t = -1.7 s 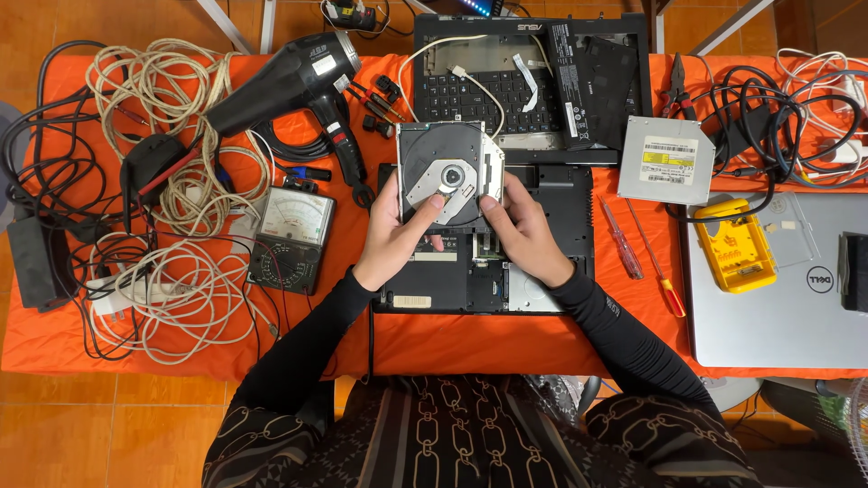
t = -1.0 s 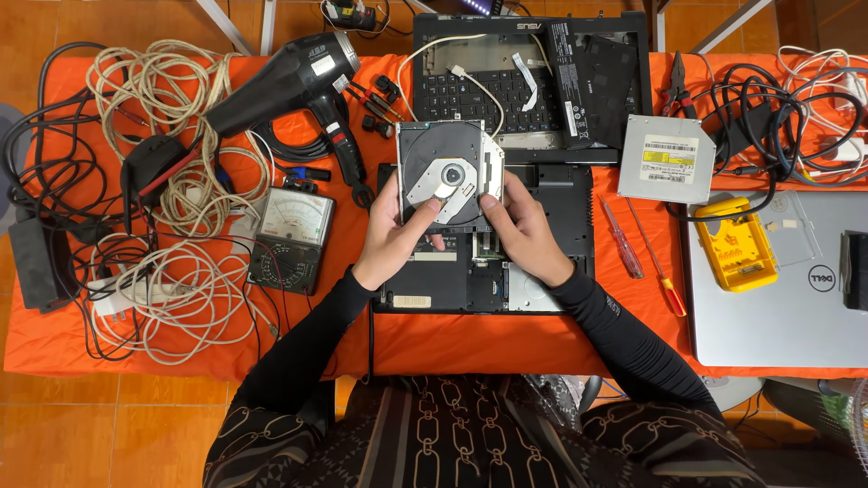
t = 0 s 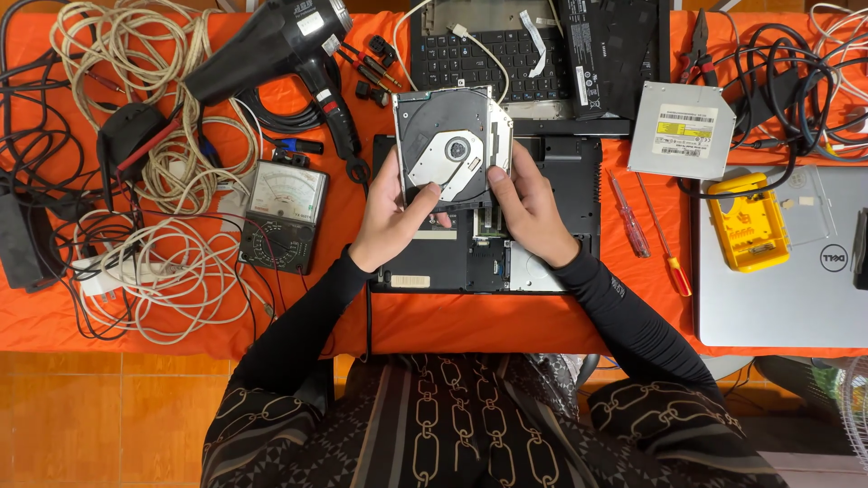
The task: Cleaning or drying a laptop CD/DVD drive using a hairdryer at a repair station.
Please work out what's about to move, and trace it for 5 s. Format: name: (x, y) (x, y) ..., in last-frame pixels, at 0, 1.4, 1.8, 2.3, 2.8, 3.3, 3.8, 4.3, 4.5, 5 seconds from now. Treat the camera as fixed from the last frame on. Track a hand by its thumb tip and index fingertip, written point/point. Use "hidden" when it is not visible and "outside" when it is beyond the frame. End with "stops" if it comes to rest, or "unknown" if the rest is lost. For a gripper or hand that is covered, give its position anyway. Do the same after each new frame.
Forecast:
open black and silver optical drive: (450, 146) (453, 145) (456, 151) (402, 112) (207, 87) (207, 90) (228, 75) (330, 88) (344, 89) (342, 91)
black hairdryer: hidden hidden hidden hidden (276, 33) (297, 30) (476, 71) (543, 143) (530, 146) (551, 149)
left hand: (437, 184)/(436, 141) (440, 202)/(443, 156) (440, 205)/(446, 161) (390, 172)/(387, 112) (230, 144)/(191, 116) (237, 140)/(188, 123) (246, 139)/(208, 108) (298, 132)/(296, 95) (312, 138)/(309, 104) (306, 133)/(328, 90)
right hand: (494, 173)/(491, 140) (487, 181)/(472, 160) (487, 182)/(469, 158) (499, 168)/(484, 146) (326, 110)/(353, 70) (326, 86)/(346, 74) (488, 139)/(499, 122) (532, 190)/(529, 177) (532, 188)/(520, 172) (527, 196)/(526, 179)

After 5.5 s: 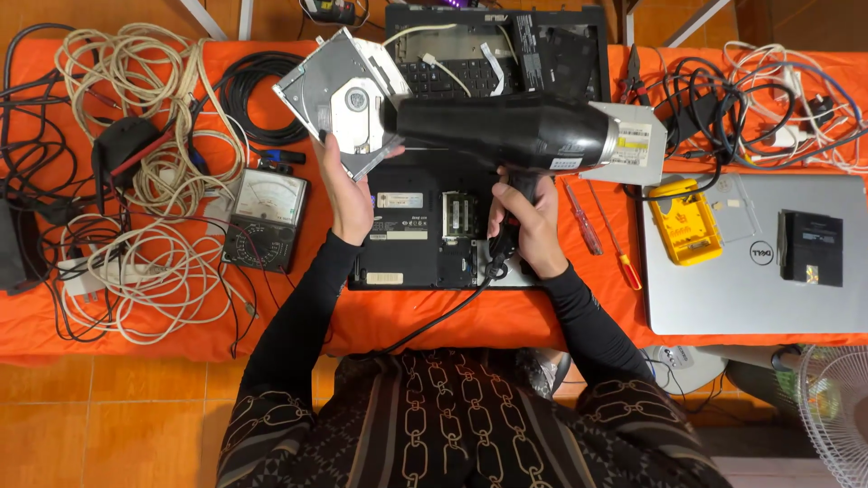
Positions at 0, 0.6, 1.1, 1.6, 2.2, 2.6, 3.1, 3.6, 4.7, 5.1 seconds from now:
open black and silver optical drive: (346, 102) (345, 105) (339, 96) (344, 102) (347, 106) (375, 105) (392, 105) (402, 108) stops
black hairdryer: (513, 133) (529, 124) (534, 125) (533, 129) (531, 126) (541, 123) (552, 119) (560, 115) (552, 117) (551, 115)
left hand: (328, 138)/(351, 112) (355, 145)/(334, 103) (362, 139)/(334, 102) (363, 128)/(327, 97) (362, 132)/(327, 100) (349, 134)/(361, 120) (357, 129)/(393, 116) (377, 140)/(400, 125) (374, 137)/(398, 120) (373, 138)/(392, 118)
right hand: (499, 189)/(496, 174) (507, 182)/(502, 175) (516, 180)/(512, 166) (514, 188)/(509, 181) (512, 184)/(510, 184) (514, 176)/(519, 160) (523, 172)/(521, 168) (526, 169)/(525, 159) stops

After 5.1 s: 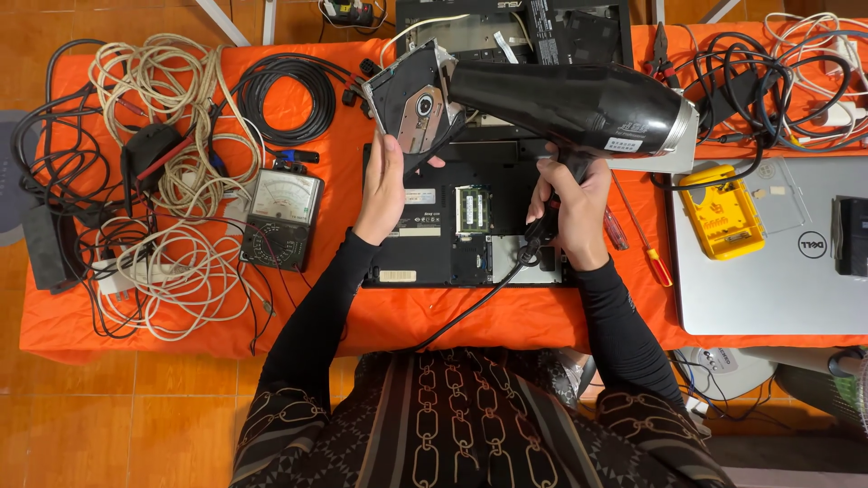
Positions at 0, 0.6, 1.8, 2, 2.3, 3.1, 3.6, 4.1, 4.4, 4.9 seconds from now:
left hand: (389, 137)/(409, 117) (389, 135)/(413, 114) (388, 137)/(392, 106) (390, 136)/(408, 113) stops

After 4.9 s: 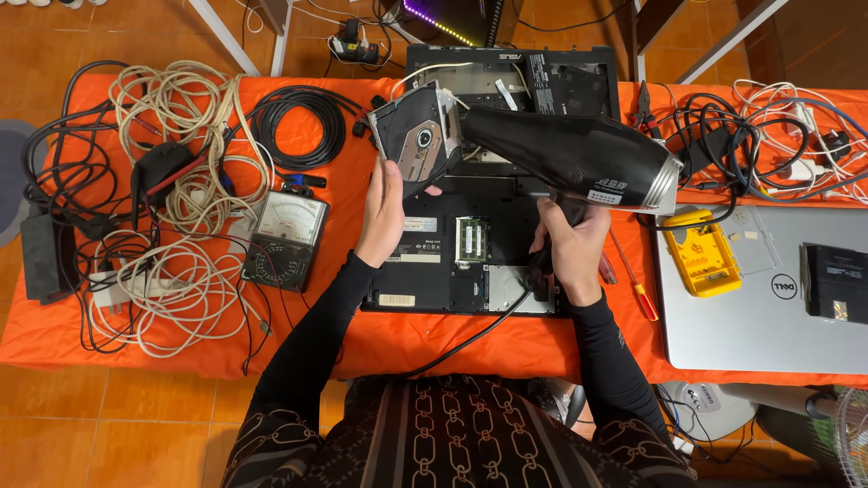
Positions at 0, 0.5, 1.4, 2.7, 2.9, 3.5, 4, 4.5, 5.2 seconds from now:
open black and silver optical drive: (415, 141) (393, 129) (392, 130) (393, 130) (393, 128) (383, 122) stops
black hairdryer: (572, 156) (573, 155) (568, 151) (561, 157) (560, 157) (554, 157) stops
left hand: (391, 161)/(415, 150) (361, 157)/(362, 139) (359, 156)/(362, 140) (361, 156)/(362, 138) (360, 155)/(361, 138) (359, 153)/(367, 119) (357, 151)/(372, 120) (356, 152)/(376, 124) (357, 152)/(379, 124)

